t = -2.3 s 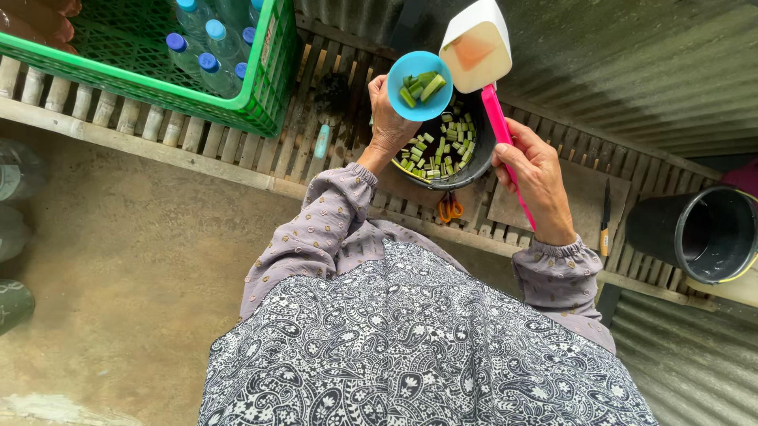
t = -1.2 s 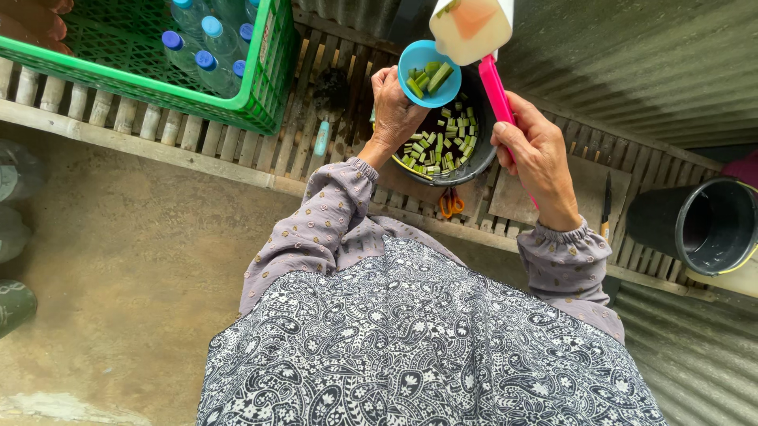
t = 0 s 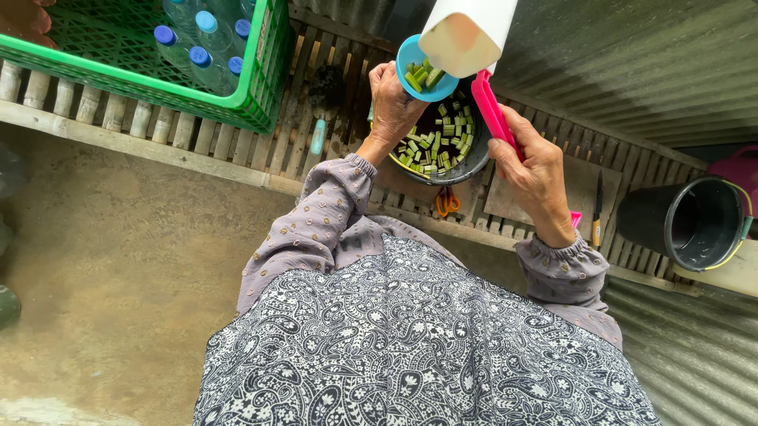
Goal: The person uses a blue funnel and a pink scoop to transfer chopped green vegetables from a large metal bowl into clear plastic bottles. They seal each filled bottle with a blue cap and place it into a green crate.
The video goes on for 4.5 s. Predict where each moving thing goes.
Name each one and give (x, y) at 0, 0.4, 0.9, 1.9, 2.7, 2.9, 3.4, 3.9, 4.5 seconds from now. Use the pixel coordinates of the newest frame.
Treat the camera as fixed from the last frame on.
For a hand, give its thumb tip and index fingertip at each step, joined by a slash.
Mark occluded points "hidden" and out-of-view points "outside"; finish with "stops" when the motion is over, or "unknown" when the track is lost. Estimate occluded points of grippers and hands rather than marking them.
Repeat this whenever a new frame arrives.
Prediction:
blue funnel: (424, 71) (424, 72) (424, 74) (417, 75) (415, 78) (415, 77) (417, 79) (406, 70) (397, 77)
white scoop with pink handle: (469, 44) (461, 46) (465, 45) (467, 38) (465, 39) (463, 40) (461, 43) (507, 54) (434, 113)
left hand: (442, 90)/(427, 78) (442, 90)/(427, 78) (440, 89)/(428, 81) (431, 89)/(425, 82) (435, 93)/(424, 82) (436, 92)/(424, 81) (437, 91)/(426, 82) (423, 93)/(412, 76) (413, 100)/(404, 80)
right hand: (490, 143)/(497, 103) (485, 145)/(494, 106) (487, 146)/(493, 106) (490, 141)/(498, 104) (489, 143)/(497, 105) (488, 144)/(495, 106) (487, 145)/(494, 108) (506, 143)/(513, 109) (444, 153)/(446, 151)

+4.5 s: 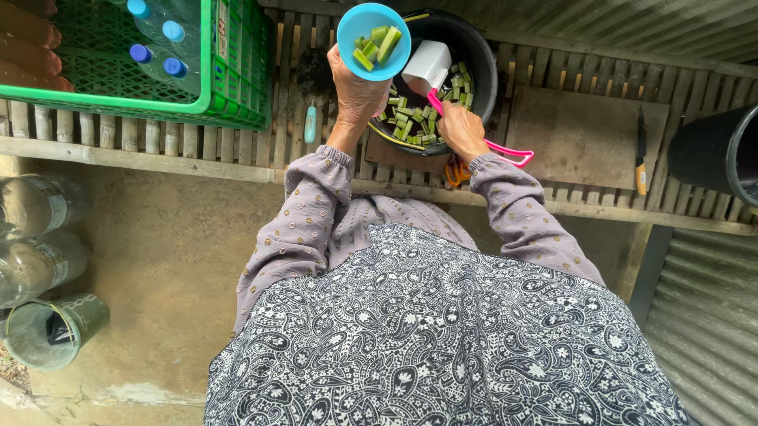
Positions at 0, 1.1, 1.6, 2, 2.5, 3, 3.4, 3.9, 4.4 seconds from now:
blue funnel: (374, 41) (399, 35) (400, 40) stops
white scoop with pink handle: (428, 72) (449, 0) outside outside outside stops
left hand: (397, 63)/(382, 43) (419, 52)/(404, 39) (421, 54)/(405, 44) stops
right hand: (445, 115)/(448, 112) (489, 107)/(488, 67) (474, 107)/(475, 62) stops

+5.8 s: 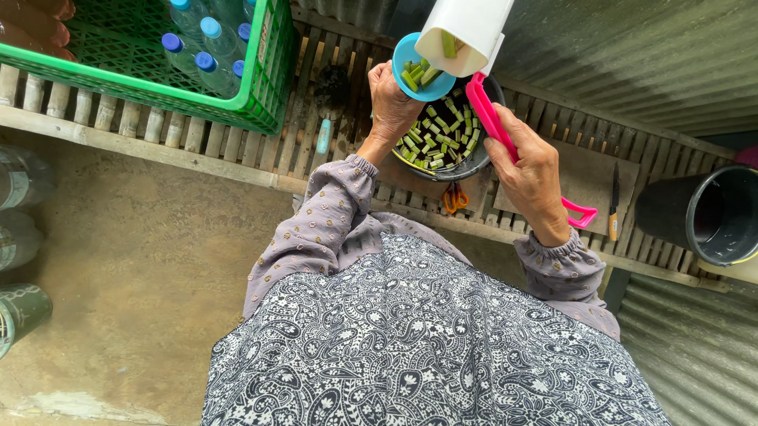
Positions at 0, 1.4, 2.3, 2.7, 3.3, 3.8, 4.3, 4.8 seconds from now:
blue funnel: (422, 71) (406, 75) (420, 71) stops
white scoop with pink handle: (464, 41) (438, 106) (501, 40) (460, 44) stops
left hand: (438, 86)/(427, 80) (427, 97)/(413, 77) (435, 87)/(425, 75) stops
right hand: (487, 139)/(498, 103) (450, 145)/(449, 142) (521, 142)/(524, 109) (489, 145)/(492, 108) stops

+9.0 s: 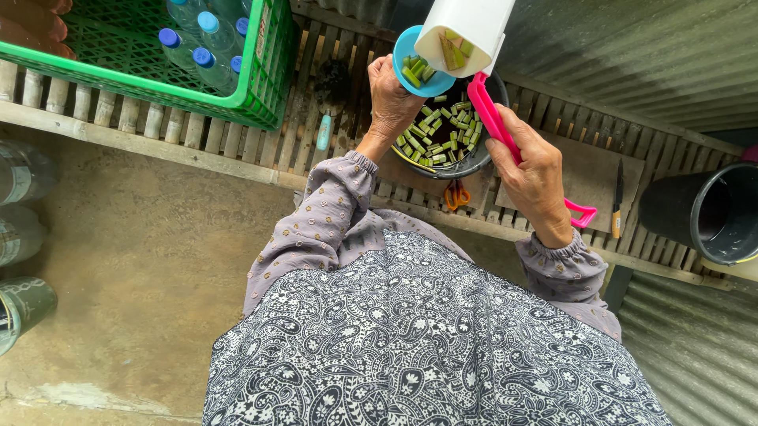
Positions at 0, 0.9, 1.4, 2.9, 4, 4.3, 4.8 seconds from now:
white scoop with pink handle: (464, 41) (471, 80) (441, 118) (467, 38) stops
left hand: (441, 85)/(425, 74) (432, 88)/(417, 69) (424, 85)/(414, 70) (440, 81)/(424, 68) stops
right hand: (489, 142)/(500, 104) (484, 136)/(483, 119) (456, 155)/(456, 149) (499, 139)/(500, 103) stops

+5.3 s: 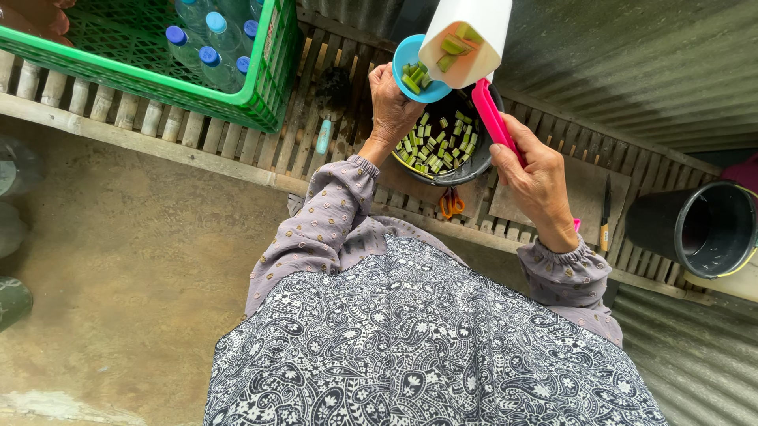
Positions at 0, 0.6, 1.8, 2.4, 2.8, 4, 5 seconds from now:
blue funnel: (420, 71) (421, 72) (422, 72) (422, 72) (422, 73) (421, 72) (404, 82)
white scoop with pink handle: (467, 51) (467, 52) (468, 52) (470, 52) (470, 52) (476, 57) (449, 122)
left hand: (440, 90)/(424, 82) (438, 89)/(425, 83) (438, 90)/(427, 82) (438, 90)/(426, 82) (437, 89)/(426, 80) (437, 92)/(425, 85) (418, 98)/(405, 80)
right hand: (492, 148)/(498, 112) (491, 148)/(498, 113) (493, 148)/(500, 112) (494, 148)/(500, 112) (494, 149)/(500, 113) (498, 148)/(506, 114) (461, 169)/(461, 156)

